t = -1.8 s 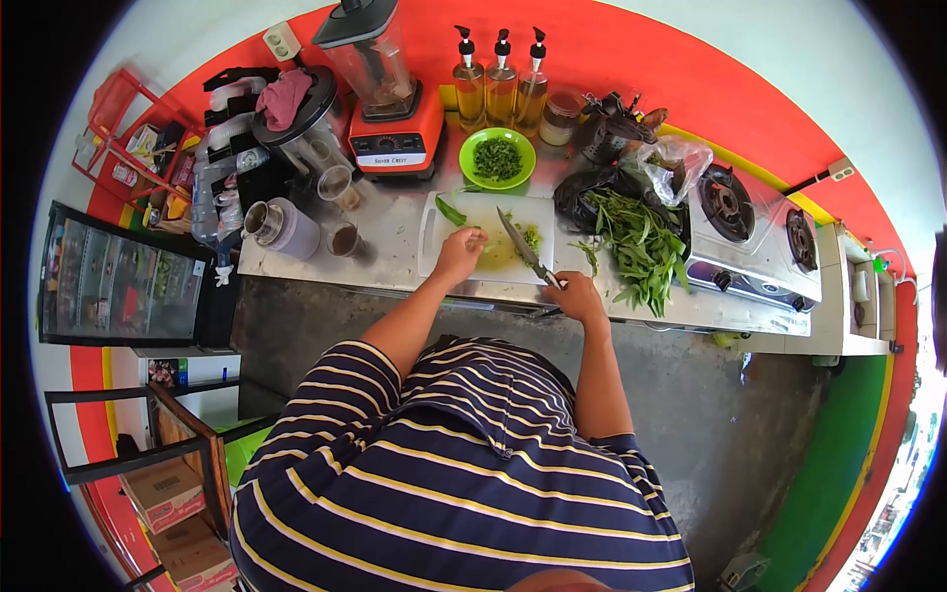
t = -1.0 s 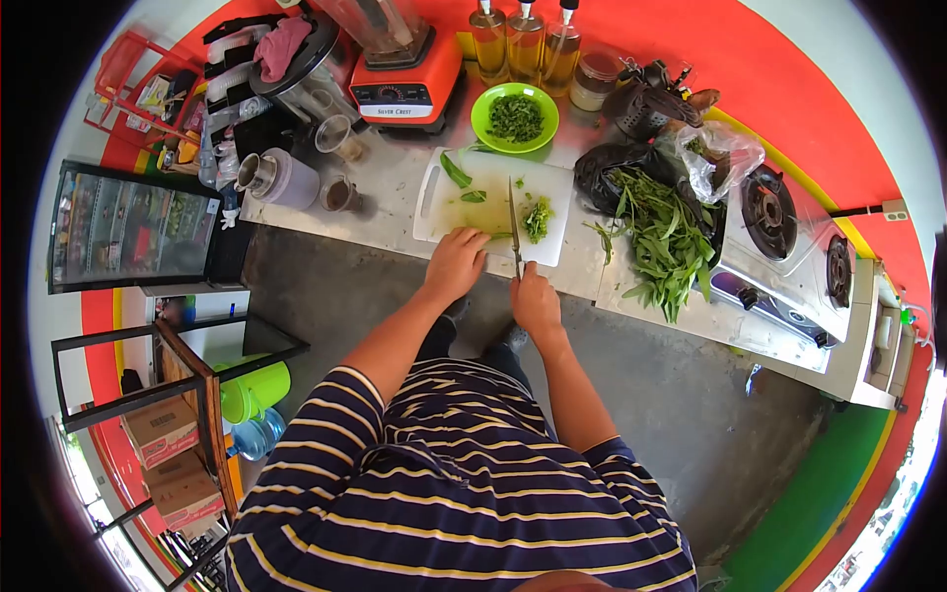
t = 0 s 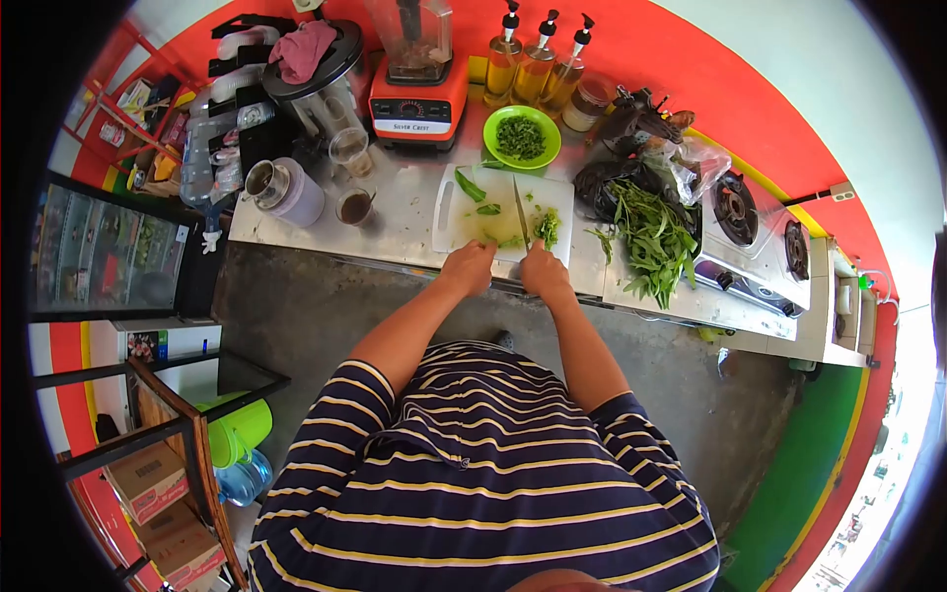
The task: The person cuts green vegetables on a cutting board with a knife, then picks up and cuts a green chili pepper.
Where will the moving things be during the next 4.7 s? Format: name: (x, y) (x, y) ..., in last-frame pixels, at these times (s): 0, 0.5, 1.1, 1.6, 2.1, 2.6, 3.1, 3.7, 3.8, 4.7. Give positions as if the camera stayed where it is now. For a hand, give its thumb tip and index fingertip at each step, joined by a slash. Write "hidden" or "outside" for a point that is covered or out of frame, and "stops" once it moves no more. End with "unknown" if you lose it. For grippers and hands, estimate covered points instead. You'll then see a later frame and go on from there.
kitchen knife: (522, 219) (519, 222) (515, 229) (512, 226) (508, 222) (505, 228) (501, 239) (508, 220) (522, 223) (482, 255)
short green chili piece: (487, 209) (487, 209) (487, 209) (487, 209) (487, 209) (487, 209) (487, 209) (487, 209) (487, 209) (454, 206)
left hand: (481, 262)/(489, 243) (483, 266)/(493, 242) (483, 266)/(493, 242) (483, 265)/(488, 237) (480, 266)/(489, 232) (481, 264)/(487, 225) (480, 266)/(487, 225) (472, 238)/(479, 210) (466, 215)/(470, 199) (441, 210)/(441, 210)
right hand: (530, 257)/(540, 248) (525, 268)/(535, 255) (513, 273)/(525, 262) (516, 263)/(527, 252) (509, 266)/(521, 254) (507, 272)/(516, 266) (497, 276)/(511, 269) (503, 263)/(516, 259) (513, 260)/(524, 258) (502, 293)/(507, 286)

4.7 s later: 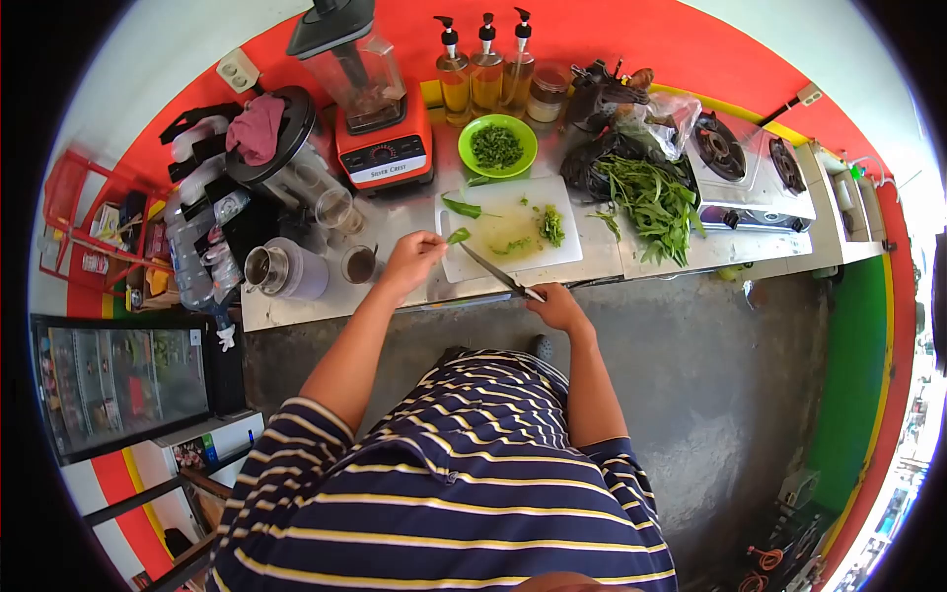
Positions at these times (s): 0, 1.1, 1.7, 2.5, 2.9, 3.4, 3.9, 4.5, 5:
kitchen knife: (497, 272) (534, 267) (532, 260) (555, 242) (543, 223) (519, 231) stops
short green chili piece: (457, 235) (459, 260) (470, 267) (497, 244) (514, 244) (516, 245) stops
left hand: (446, 243)/(445, 243) (455, 270)/(453, 263) (464, 271)/(465, 266) (484, 252)/(486, 243) (511, 247)/(508, 241) (511, 249)/(517, 245) stops
right hand: (528, 302)/(531, 294) (556, 293)/(559, 294) (554, 290)/(557, 286) (576, 277)/(577, 272) (553, 256)/(561, 252) (533, 263)/(544, 259) (534, 273)/(539, 267) stops

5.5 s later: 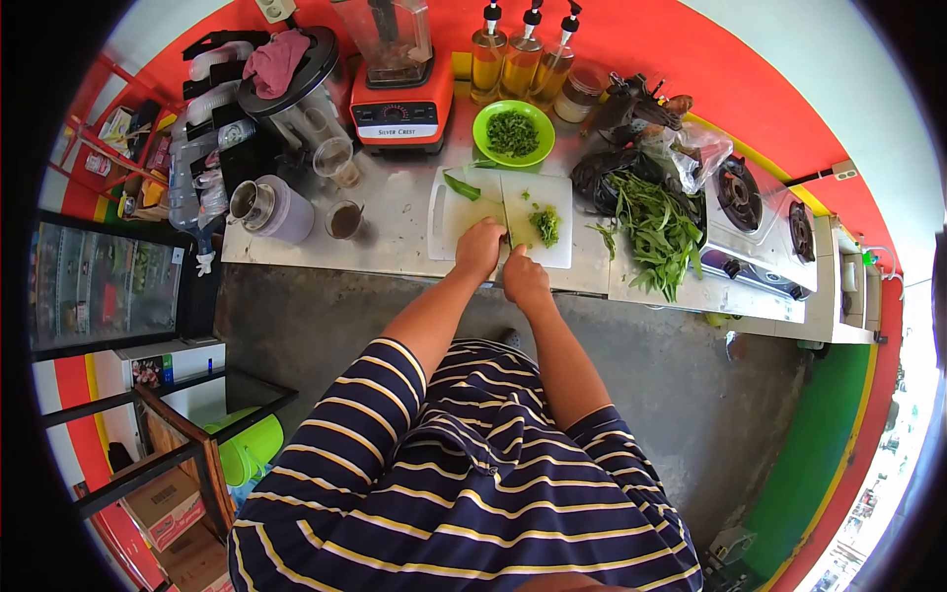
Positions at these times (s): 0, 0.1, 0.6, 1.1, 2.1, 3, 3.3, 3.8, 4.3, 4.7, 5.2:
short green chili piece: (503, 238) (503, 240) (501, 240) (496, 241) (487, 238) (482, 243) (482, 242) (481, 243) (499, 234) (478, 235) (481, 240)
left hand: (498, 236)/(502, 234) (499, 236)/(503, 235) (497, 237)/(499, 236) (493, 240)/(497, 235) (493, 238)/(490, 234) (485, 245)/(486, 237) (484, 245)/(484, 238) (484, 245)/(484, 239) (503, 236)/(502, 233) (483, 239)/(476, 228) (485, 241)/(475, 229)
right hand: (512, 265)/(521, 253) (511, 276)/(520, 261) (507, 266)/(516, 253) (507, 263)/(517, 255) (503, 265)/(514, 257) (497, 275)/(506, 264) (496, 278)/(507, 266) (499, 267)/(507, 258) (520, 262)/(532, 264) (505, 263)/(517, 264) (505, 265)/(513, 259)

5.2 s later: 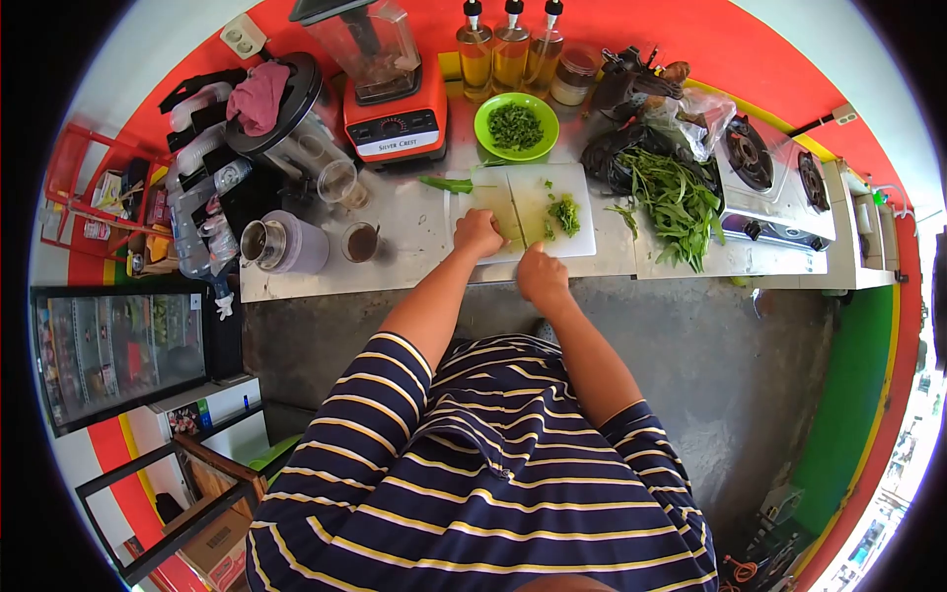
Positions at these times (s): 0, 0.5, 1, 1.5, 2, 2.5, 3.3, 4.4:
kitchen knife: (518, 216) (513, 216) (513, 217) (510, 219) (508, 220) (509, 219) (540, 244) (484, 239)
long green chili pepper: (448, 184) (448, 184) (448, 184) (448, 184) (448, 184) (448, 184) (448, 184) (434, 241)
left hand: (506, 240)/(494, 229) (505, 241)/(493, 229) (505, 241)/(493, 230) (505, 241)/(494, 229) (505, 241)/(494, 229) (505, 238)/(493, 227) (462, 205)/(461, 194) (440, 244)/(436, 240)

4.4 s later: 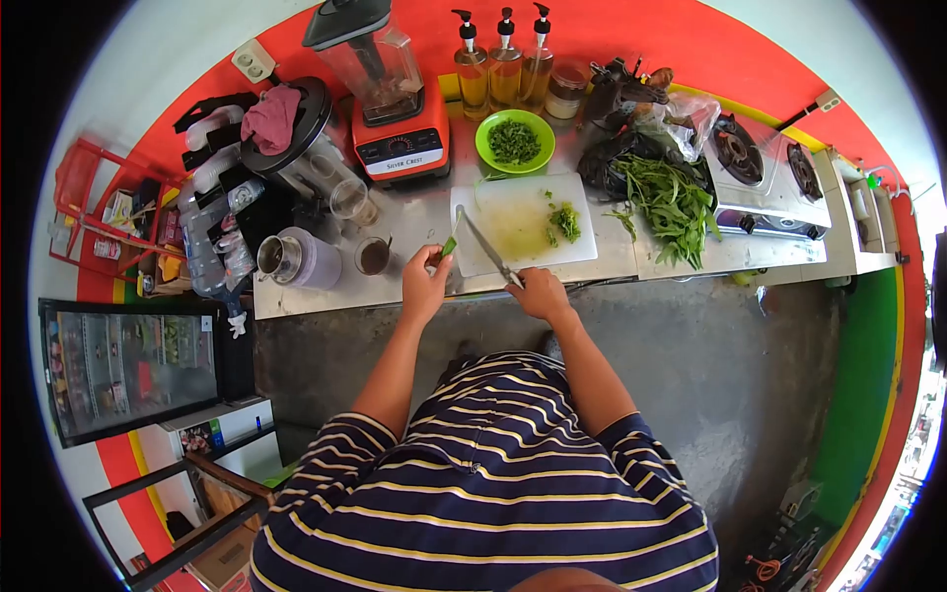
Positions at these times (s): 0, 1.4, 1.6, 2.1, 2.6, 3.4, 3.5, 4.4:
kitchen knife: (490, 249) (551, 232) (548, 230) (555, 228) (546, 227) (541, 238) (533, 251) (537, 248)
long green chili pepper: (444, 250) (440, 282) (430, 285) (427, 289) (456, 272) (511, 228) (500, 220) hidden
left hand: (449, 254)/(445, 250) (445, 286)/(443, 281) (435, 290)/(433, 286) (431, 294)/(428, 289) (458, 275)/(455, 268) (512, 232)/(515, 214) (500, 223)/(499, 213) (497, 232)/(497, 225)
right hand: (509, 284)/(519, 281) (556, 270)/(571, 264) (554, 265)/(568, 264) (557, 262)/(568, 260) (553, 261)/(562, 257) (545, 270)/(550, 276) (547, 282)/(553, 288) (549, 279)/(553, 280)

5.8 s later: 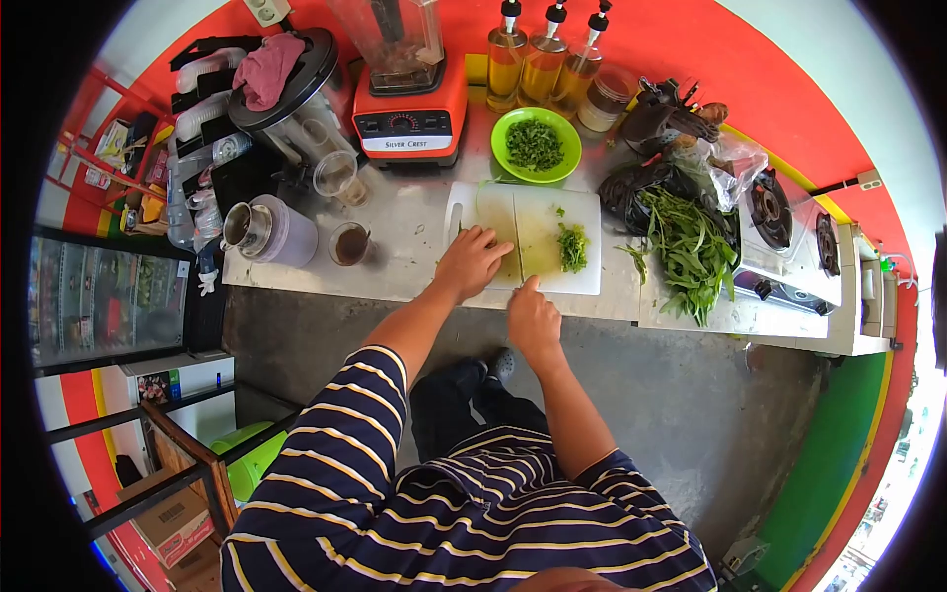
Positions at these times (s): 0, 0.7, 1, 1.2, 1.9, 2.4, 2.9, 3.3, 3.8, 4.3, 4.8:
kitchen knife: (519, 252) (518, 251) (518, 246) (516, 241) (516, 238) (516, 239) (513, 244) (512, 245) (509, 241) stops
long green chili pepper: (488, 246) (489, 245) (490, 245) (489, 245) (487, 245) (473, 242) stops
right hand: (516, 289)/(531, 291) (513, 290)/(528, 289) (514, 286)/(529, 286) (510, 281)/(525, 281) (507, 275)/(522, 278) (510, 276)/(526, 278) (506, 283)/(521, 286) (504, 283)/(520, 287) (499, 279)/(514, 281) (503, 271)/(520, 273) (507, 275)/(523, 276)

